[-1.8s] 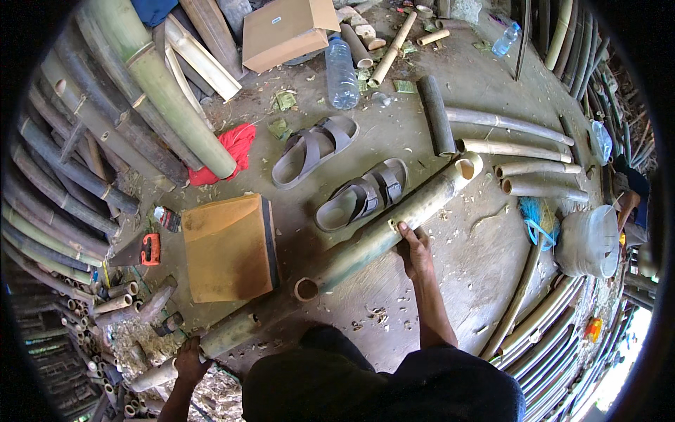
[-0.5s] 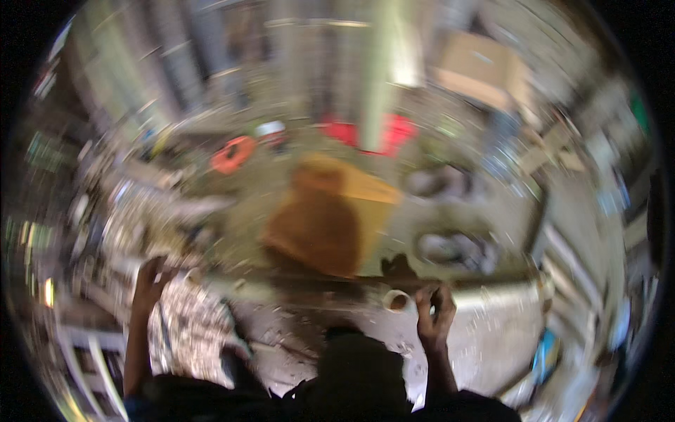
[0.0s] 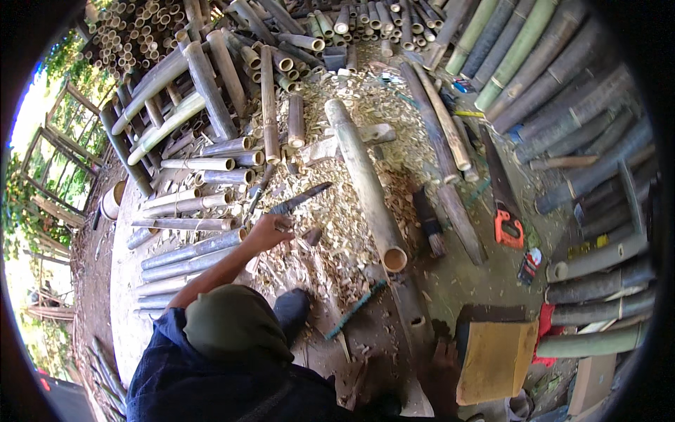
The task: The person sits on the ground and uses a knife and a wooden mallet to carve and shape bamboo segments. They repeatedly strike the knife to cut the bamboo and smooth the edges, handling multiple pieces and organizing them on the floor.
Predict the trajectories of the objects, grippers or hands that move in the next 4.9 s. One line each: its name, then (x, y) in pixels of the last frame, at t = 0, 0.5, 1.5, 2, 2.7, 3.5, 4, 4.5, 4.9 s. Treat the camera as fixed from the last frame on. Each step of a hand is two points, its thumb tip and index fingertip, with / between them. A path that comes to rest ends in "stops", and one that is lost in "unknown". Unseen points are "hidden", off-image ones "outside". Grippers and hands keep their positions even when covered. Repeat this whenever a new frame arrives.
long bamboo pole with holes: (399, 269) (402, 274) (412, 391) (428, 404) (435, 410) (396, 251) (350, 146) stops
dark-handled knife: (301, 198) (301, 198) (301, 198) (301, 198) (301, 198) (301, 198) (302, 201) (304, 204) (292, 185)
left hand: (296, 235)/(290, 225) (322, 165)/(312, 146) (374, 304)/(419, 291) (384, 296)/(414, 292) (387, 306)/(426, 302) (359, 146)/(330, 129) (341, 159)/(316, 148) (290, 218)/(282, 210) (289, 210)/(286, 206)
right hand: (418, 360)/(444, 338) (410, 364)/(440, 338) outside outside outside (446, 391)/(479, 363) (453, 304)/(469, 285) (414, 183)/(416, 178) (354, 160)/(353, 159)

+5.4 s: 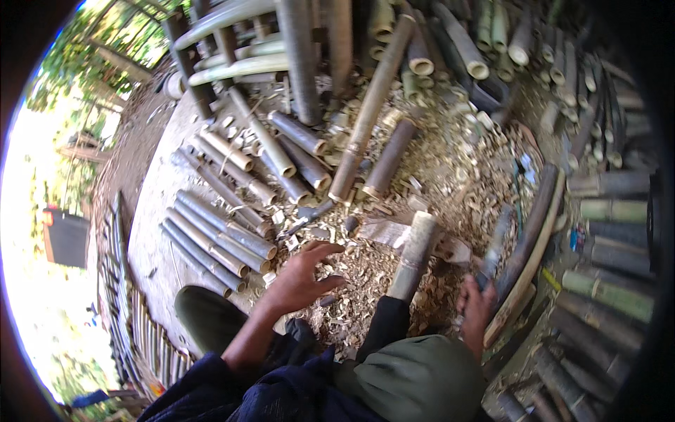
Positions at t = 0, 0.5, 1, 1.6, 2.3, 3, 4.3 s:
tan bamboo segment: (207, 241) (207, 241) (207, 241) (207, 241) (201, 240) (204, 232) (258, 174)
left hand: (343, 282)/(343, 248) (259, 237)/(246, 219) (225, 275)/(225, 281) (234, 280)/(224, 285) (243, 254)/(225, 259) (220, 239)/(230, 237) (262, 176)/(276, 167)
right hand: (472, 277)/(477, 269) (596, 365)/(600, 349) (612, 362)/(593, 351) (581, 336)/(575, 287) (570, 346)/(565, 305) (556, 380)/(536, 371) outside/(577, 367)

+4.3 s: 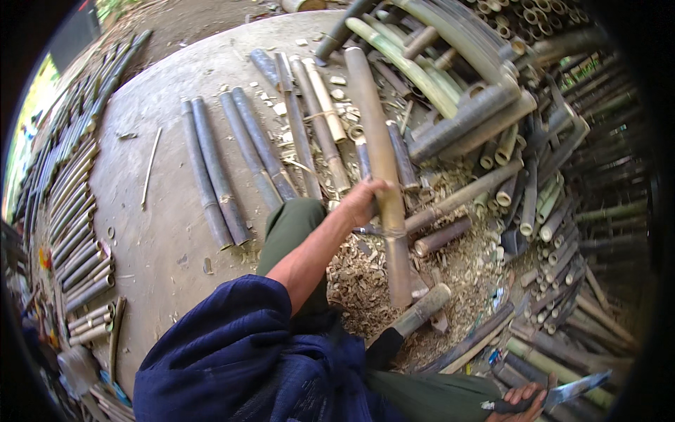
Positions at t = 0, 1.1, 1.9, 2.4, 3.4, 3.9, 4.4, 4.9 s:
dark-handled knife: (559, 394) outside outside (550, 409) (577, 374) (574, 367) (580, 371) (578, 363)
tan bamboo segment: (382, 174) (385, 231) (383, 216) (306, 176) (290, 158) stops
dark grey bamboo segment: (218, 171) (218, 171) (218, 171) (218, 171) (218, 171) (218, 171) (218, 171) (229, 161)
grey-brown bamboo segment: (251, 151) (251, 151) (251, 151) (251, 151) (250, 163) (255, 165) stops
dark blue-grey bamboo segment: (264, 146) (264, 146) (264, 146) (264, 146) (264, 146) (271, 161) stops
left hand: (392, 183)/(389, 178) (387, 212)/(379, 210) (391, 205)/(391, 207) (313, 160)/(281, 148) (268, 183)/(248, 175) (293, 173)/(269, 168) (251, 176)/(230, 174) (251, 191)/(240, 196)
right hand: (547, 391)/(551, 375) outside/(537, 420) outside/(537, 412) (544, 411)/(531, 411) (551, 386)/(545, 375) (551, 383)/(543, 369) (550, 384)/(547, 365) (549, 379)/(547, 357)

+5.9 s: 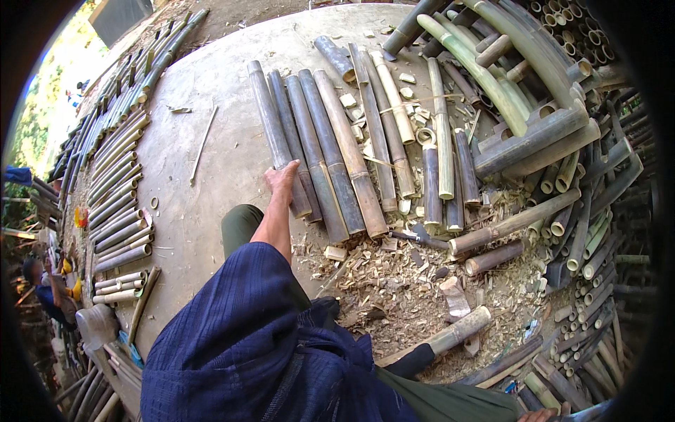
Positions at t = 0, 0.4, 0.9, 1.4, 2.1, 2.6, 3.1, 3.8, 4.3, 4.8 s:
dark-handled knife: (585, 413) outside outside hidden (470, 388) outside outside (455, 381) (483, 354) (477, 338)
tan bamboo segment: (351, 153) (351, 153) (351, 153) (370, 156) (474, 243) (487, 255) (491, 291) (553, 314) (505, 408) (514, 385)
left hand: (296, 163)/(283, 169) (287, 172)/(268, 177) (316, 167)/(297, 154) (368, 149)/(351, 148) (468, 217)/(469, 207) (483, 238)/(478, 230) (488, 251)/(498, 256) (546, 329)/(555, 296) outside/(521, 411) (517, 400)/(532, 388)
right hand: outside/(559, 405) outside/(560, 408) outside unknown

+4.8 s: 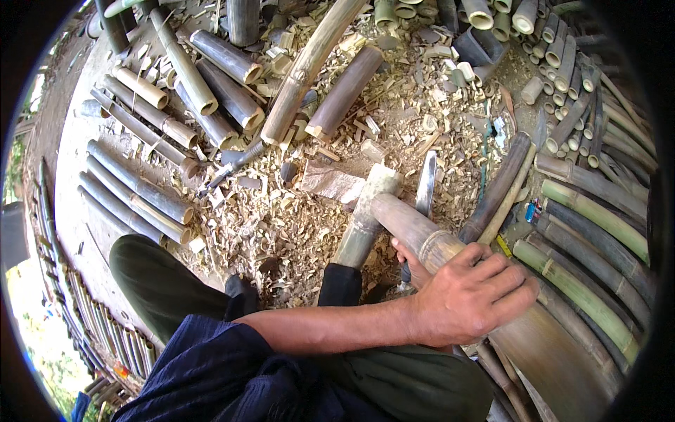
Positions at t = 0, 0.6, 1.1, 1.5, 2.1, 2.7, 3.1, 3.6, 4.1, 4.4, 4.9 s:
dark-handled knife: (424, 195) (425, 223) (425, 247) (465, 243) (422, 275) (428, 249) (484, 87) (474, 30) (440, 121) (368, 165) (368, 164)
wooden log mallet: hidden hidden (400, 315) (400, 315) (400, 315) (400, 315) (400, 315) (400, 315) (387, 315) (393, 320) (450, 282)
tan bamboo segment: (480, 290) (482, 281) (492, 116) (493, 130) (319, 65) (285, 63) stops
left hand: (502, 314)/(524, 283) (501, 310)/(531, 277) (526, 142)/(507, 84) (536, 157)/(522, 102) (314, 142)/(289, 120) (415, 262)/(423, 232) (501, 76)/(502, 88) (475, 30)/(480, 37) (425, 141)/(405, 150) (341, 166)/(326, 146) (350, 164)/(312, 142)
right hand: (407, 229)/(414, 223) (429, 220)/(435, 217) (439, 270)/(445, 269) (466, 264)/(470, 262) (410, 287)/(403, 289) (422, 268)/(439, 247) (395, 303)/(399, 292) (360, 333)/(358, 327) (361, 334)/(388, 329) (378, 336)/(399, 324) (437, 320)/(443, 290)

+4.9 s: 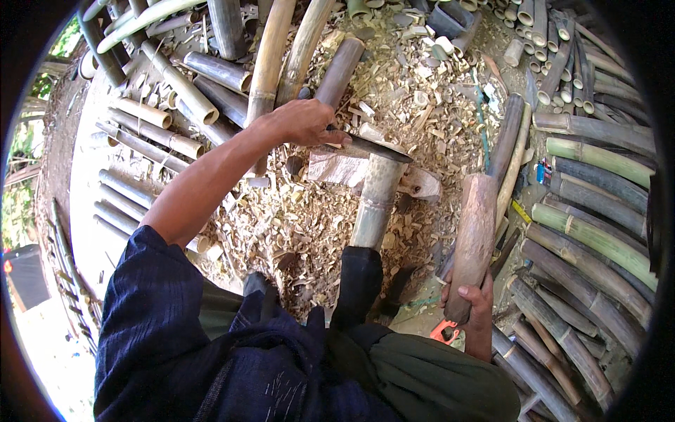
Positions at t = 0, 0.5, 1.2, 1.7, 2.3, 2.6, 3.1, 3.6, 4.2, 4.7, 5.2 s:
dark-handled knife: (367, 145) (366, 147) (370, 147) (371, 149) (364, 149) (369, 150) (373, 153) (367, 151) (359, 175) (351, 198) (352, 196)
wooden log mallet: (471, 248) (500, 201) (508, 172) (422, 142) (457, 102) (543, 106) (548, 116) (581, 121) (516, 178) (477, 215) (433, 191)
left hand: (349, 145)/(311, 134) (344, 147)/(319, 135) (350, 149)/(315, 135) (354, 152)/(324, 134) (343, 146)/(317, 133) (342, 148)/(320, 135) (351, 150)/(322, 132) (343, 155)/(317, 135) (352, 110)/(341, 107) (320, 201)/(316, 181) (314, 193)/(313, 183)
right hand: (464, 287)/(466, 257) (489, 257)/(505, 208) (500, 241)/(514, 182) (427, 202)/(444, 165) (480, 166)/(487, 128) (519, 106)/(552, 91) (488, 140)/(496, 113) (511, 138)/(549, 128) (511, 212)/(497, 194) (462, 247)/(464, 240) (441, 248)/(461, 206)

